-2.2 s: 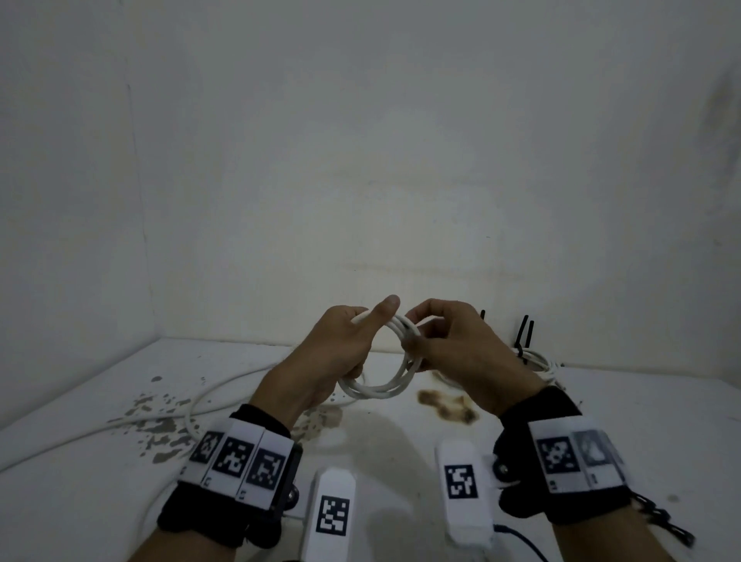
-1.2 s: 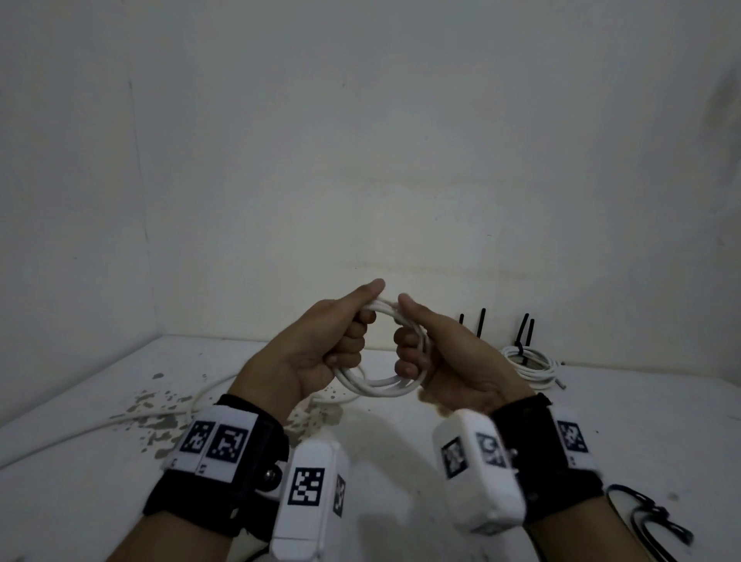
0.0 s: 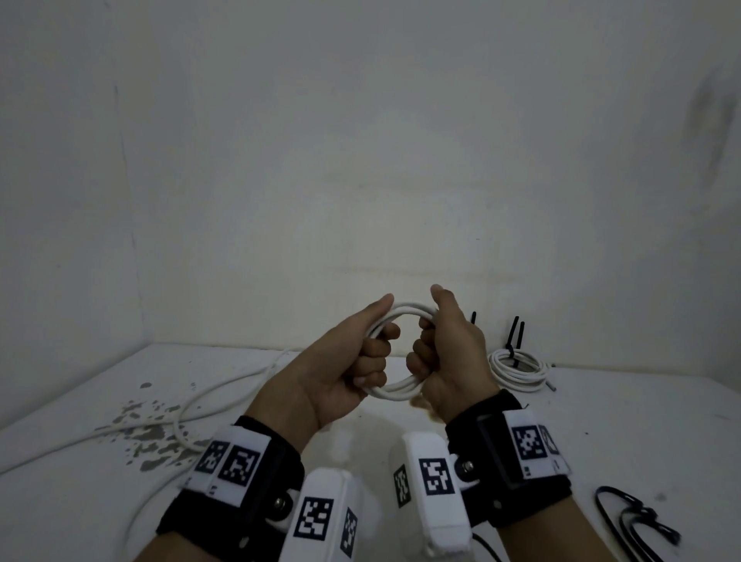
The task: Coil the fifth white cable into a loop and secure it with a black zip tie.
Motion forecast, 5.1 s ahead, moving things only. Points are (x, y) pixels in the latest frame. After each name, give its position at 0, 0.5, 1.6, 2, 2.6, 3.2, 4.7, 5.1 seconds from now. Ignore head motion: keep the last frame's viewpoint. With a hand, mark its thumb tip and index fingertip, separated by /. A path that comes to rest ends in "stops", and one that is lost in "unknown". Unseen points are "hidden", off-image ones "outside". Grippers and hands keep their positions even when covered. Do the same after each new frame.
white cable: (399, 351) (371, 318) (365, 354) (367, 357) (362, 356) (378, 354) (603, 465) (613, 463)
black zip tie: (631, 516) (631, 516) (631, 516) (631, 516) (631, 516) (631, 516) outside outside
left hand: (391, 295)/(384, 333) (337, 269)/(333, 302) (358, 293)/(352, 333) (359, 294)/(343, 332) (355, 287)/(342, 326) (375, 304)/(350, 330) (583, 394)/(593, 435) (593, 393)/(602, 431)
right hand: (430, 288)/(422, 322) (394, 325)/(367, 298) (384, 328)/(376, 344) (383, 331)/(374, 343) (409, 308)/(387, 352) (424, 297)/(414, 349) (653, 535)/(678, 547) (660, 522)/(688, 540)

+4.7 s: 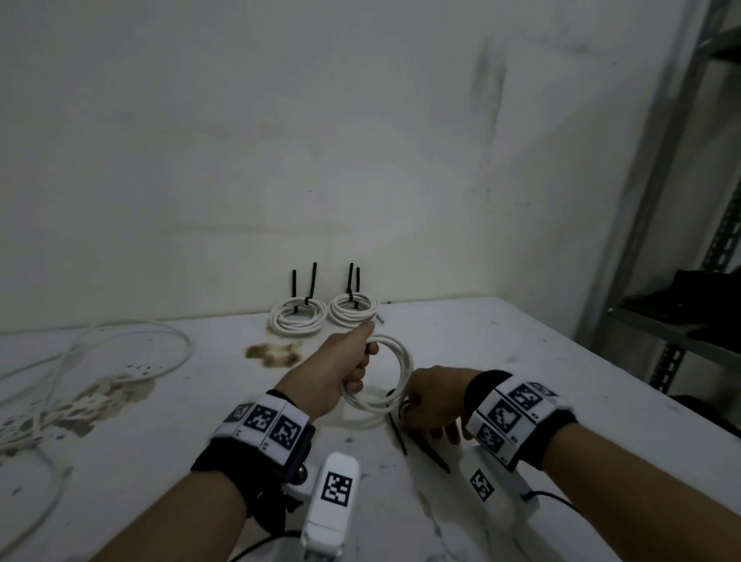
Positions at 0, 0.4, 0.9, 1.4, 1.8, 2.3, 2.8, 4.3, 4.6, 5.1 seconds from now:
white cable: (379, 373) (386, 370) (376, 367) (370, 366) (345, 363) (235, 365) (113, 366) (111, 366) (101, 363) (128, 348)
black zip tie: (421, 444) (430, 431) (430, 432) (423, 403) (353, 341) (209, 310) (76, 297) (105, 307) (98, 299) (113, 310)
left hand: (369, 321)/(371, 352) (376, 319)/(376, 347) (371, 316)/(370, 343) (367, 314)/(366, 342) (342, 311)/(341, 337) (236, 313)/(239, 329) (141, 302)/(137, 318) (135, 294)/(148, 308) (140, 289)/(128, 312) (144, 284)/(141, 306)
right hand: (411, 414)/(426, 418) (416, 404)/(435, 411) (415, 416)/(428, 415) (409, 387)/(420, 393) (359, 343)/(365, 332) (247, 331)/(244, 333) (132, 303)/(136, 311) (121, 337)/(141, 283) (131, 308)/(137, 284) (150, 268)/(157, 269)

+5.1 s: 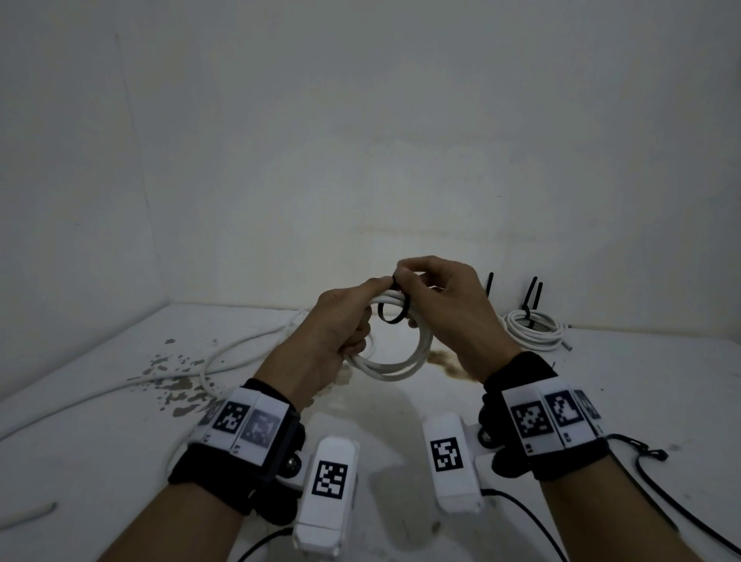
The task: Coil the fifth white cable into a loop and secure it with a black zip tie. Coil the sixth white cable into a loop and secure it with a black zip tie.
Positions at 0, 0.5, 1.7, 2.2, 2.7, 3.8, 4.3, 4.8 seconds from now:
white cable: (390, 338) (399, 351) (385, 339) (409, 344) (421, 330) (414, 328) stops
white cable: (278, 342) (278, 342) (278, 342) (278, 342) (278, 342) (278, 342) (278, 342) (235, 292)
black zip tie: (394, 301) (403, 303) (373, 269) (416, 297) (431, 305) (421, 299) stops
left hand: (385, 278)/(383, 299) (399, 301)/(405, 319) (358, 295)/(353, 315) (379, 332)/(392, 337) (404, 328)/(397, 320) (296, 359)/(305, 355) (169, 429)/(200, 413) (186, 282)/(223, 369)
right hand: (398, 264)/(395, 266) (424, 255)/(419, 263) (413, 348)/(418, 328) (432, 360)/(435, 357) (438, 341)/(444, 336) (335, 409)/(313, 389) (269, 484)/(268, 462) (259, 265)/(275, 280)

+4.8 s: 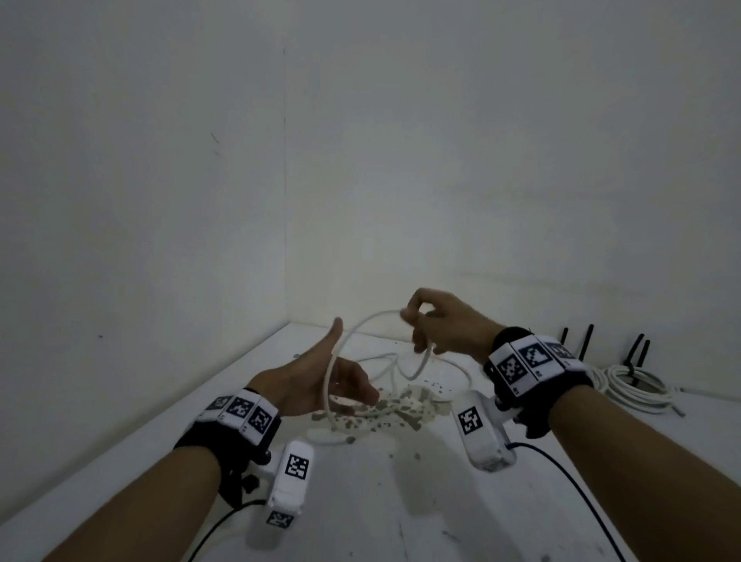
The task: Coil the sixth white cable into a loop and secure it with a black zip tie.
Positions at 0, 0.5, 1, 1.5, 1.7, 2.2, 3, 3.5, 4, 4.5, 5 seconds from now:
white cable: (376, 330) (463, 308) (480, 348) (528, 438) (548, 419) (523, 381) (502, 382) (484, 375) (465, 361) (447, 348) (455, 351)
left hand: (342, 319)/(367, 390) (417, 352)/(400, 363) (425, 273)/(448, 275) (520, 349)/(529, 375) (518, 352)/(521, 384) (507, 324)/(481, 351) (510, 334)/(466, 351) (459, 320)/(429, 347) (429, 316)/(408, 344) (395, 312)/(379, 338) (374, 314)/(375, 329)
right hand: (399, 311)/(409, 324) (516, 277)/(519, 294) (505, 375)/(515, 404) (501, 383)/(521, 386) (542, 351)/(557, 356) (528, 357)/(538, 354) (546, 348)/(570, 356) (542, 325)/(572, 365) (544, 327)/(569, 358) (572, 333)/(582, 332) (523, 375)/(499, 376)

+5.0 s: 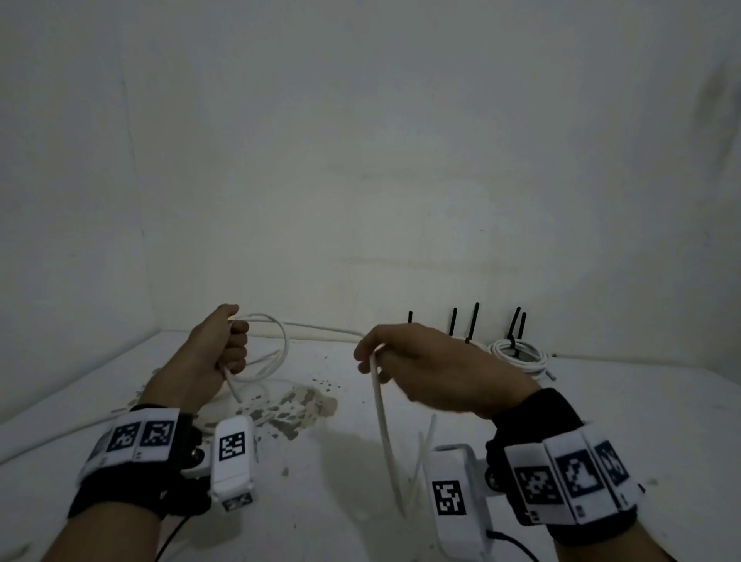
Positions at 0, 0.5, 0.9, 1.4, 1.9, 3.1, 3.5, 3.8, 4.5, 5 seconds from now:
white cable: (324, 342) (337, 325) (344, 339) (384, 359) (366, 360) (370, 324) (379, 324) (338, 335) (341, 372) (356, 376)
left hand: (236, 309)/(233, 327) (290, 302)/(269, 311) (313, 305)/(327, 313) (378, 316)/(378, 348) (359, 307)/(322, 333) (331, 275)/(327, 324) (347, 275)/(334, 321) (321, 281)/(306, 318) (350, 321)/(323, 347) (359, 308)/(346, 347)
right hand: (385, 360)/(361, 364) (374, 319)/(384, 355) (350, 321)/(347, 340) (403, 293)/(400, 319) (435, 322)/(440, 341) (376, 332)/(372, 301) (375, 305)/(388, 355) (388, 347)/(431, 366) (377, 349)/(366, 338) (365, 334)/(358, 345)

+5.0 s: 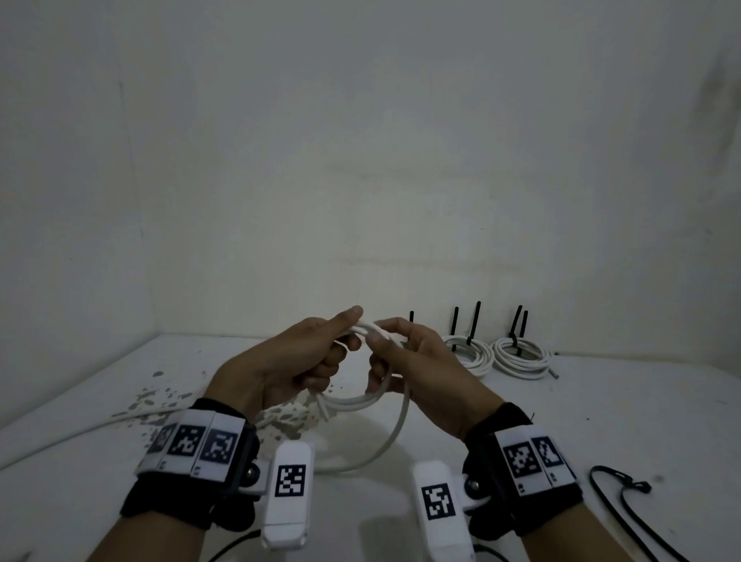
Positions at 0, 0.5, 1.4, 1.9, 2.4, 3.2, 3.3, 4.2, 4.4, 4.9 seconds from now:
white cable: (359, 377) (369, 365) (332, 331) (333, 329) (329, 330) (368, 367) (371, 362) stops
left hand: (361, 308)/(349, 347) (368, 310)/(345, 345) (289, 287)/(286, 310) (294, 296)/(295, 304) (323, 291)/(339, 307) (369, 300)/(372, 347) (367, 293)/(368, 343) (373, 294)/(363, 337) (385, 302)/(365, 343) (378, 287)/(369, 337)
right hand: (368, 334)/(361, 345) (394, 322)/(388, 324) (402, 399)/(389, 375) (389, 366)/(381, 349) (330, 356)/(340, 370) (362, 332)/(382, 318) (375, 323)/(391, 300) (392, 325)/(386, 302) (393, 335)/(385, 313) (384, 334)/(383, 327)

